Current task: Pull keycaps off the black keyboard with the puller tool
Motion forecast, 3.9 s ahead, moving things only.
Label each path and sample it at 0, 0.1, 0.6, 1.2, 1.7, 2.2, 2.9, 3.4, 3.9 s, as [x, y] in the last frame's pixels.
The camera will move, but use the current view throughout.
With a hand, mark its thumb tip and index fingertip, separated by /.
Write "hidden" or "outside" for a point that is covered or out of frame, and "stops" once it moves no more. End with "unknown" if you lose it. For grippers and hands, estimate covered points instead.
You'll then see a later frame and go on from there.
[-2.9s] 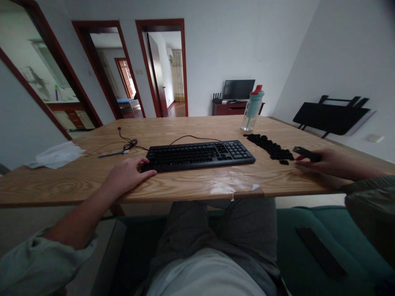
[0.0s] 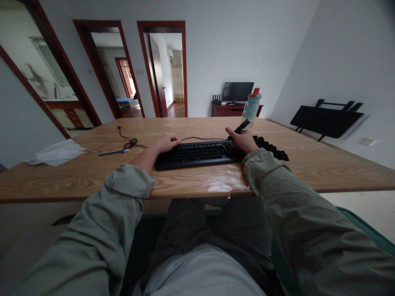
right hand: [226, 129]/[233, 140] [226, 129]/[232, 140] [221, 132]/[225, 138] [220, 136]/[220, 133] [222, 139]/[225, 138] [224, 137]/[227, 138] [224, 138]/[228, 139] [222, 141]/[225, 141] [226, 142]/[228, 142]

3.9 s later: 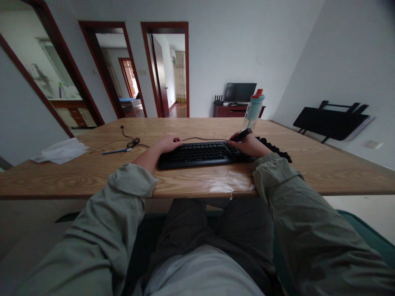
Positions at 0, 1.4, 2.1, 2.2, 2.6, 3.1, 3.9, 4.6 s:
black keycap puller tool: [242, 136] [236, 128] [231, 128] stops
left hand: [183, 144]/[182, 146] [183, 144]/[182, 145] [183, 144]/[182, 146] [183, 144]/[182, 146] [184, 144]/[182, 146] [183, 144]/[182, 146] [223, 147]/[222, 145] [222, 147]/[221, 147]
right hand: [229, 143]/[230, 143] [223, 137]/[225, 136] [221, 139]/[221, 141] [221, 139]/[221, 141] [221, 138]/[220, 142] [219, 140]/[221, 140] [220, 138]/[224, 141] [221, 135]/[222, 139]

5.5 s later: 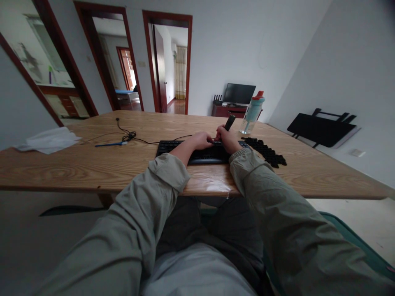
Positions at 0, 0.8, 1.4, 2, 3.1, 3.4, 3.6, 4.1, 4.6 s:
black keycap puller tool: [228, 127] [224, 126] [220, 124] [238, 124] [238, 124] [237, 125] [236, 125] [238, 123] [227, 124]
black keycap: hidden hidden hidden [216, 135] [219, 135] [218, 133] [217, 128] [216, 123] [211, 118]
left hand: [211, 145]/[213, 145] [213, 147]/[214, 146] [213, 147]/[212, 147] [224, 142]/[219, 143] [224, 142]/[217, 145] [224, 138]/[218, 141] [221, 132]/[220, 130] [220, 127]/[218, 124] [214, 122]/[212, 119]
right hand: [217, 130]/[219, 131] [216, 129]/[217, 131] [212, 127]/[214, 130] [230, 117]/[232, 123] [241, 109]/[230, 119] [240, 110]/[229, 122] [239, 113]/[228, 123] [235, 113]/[228, 123] [226, 126]/[223, 121]

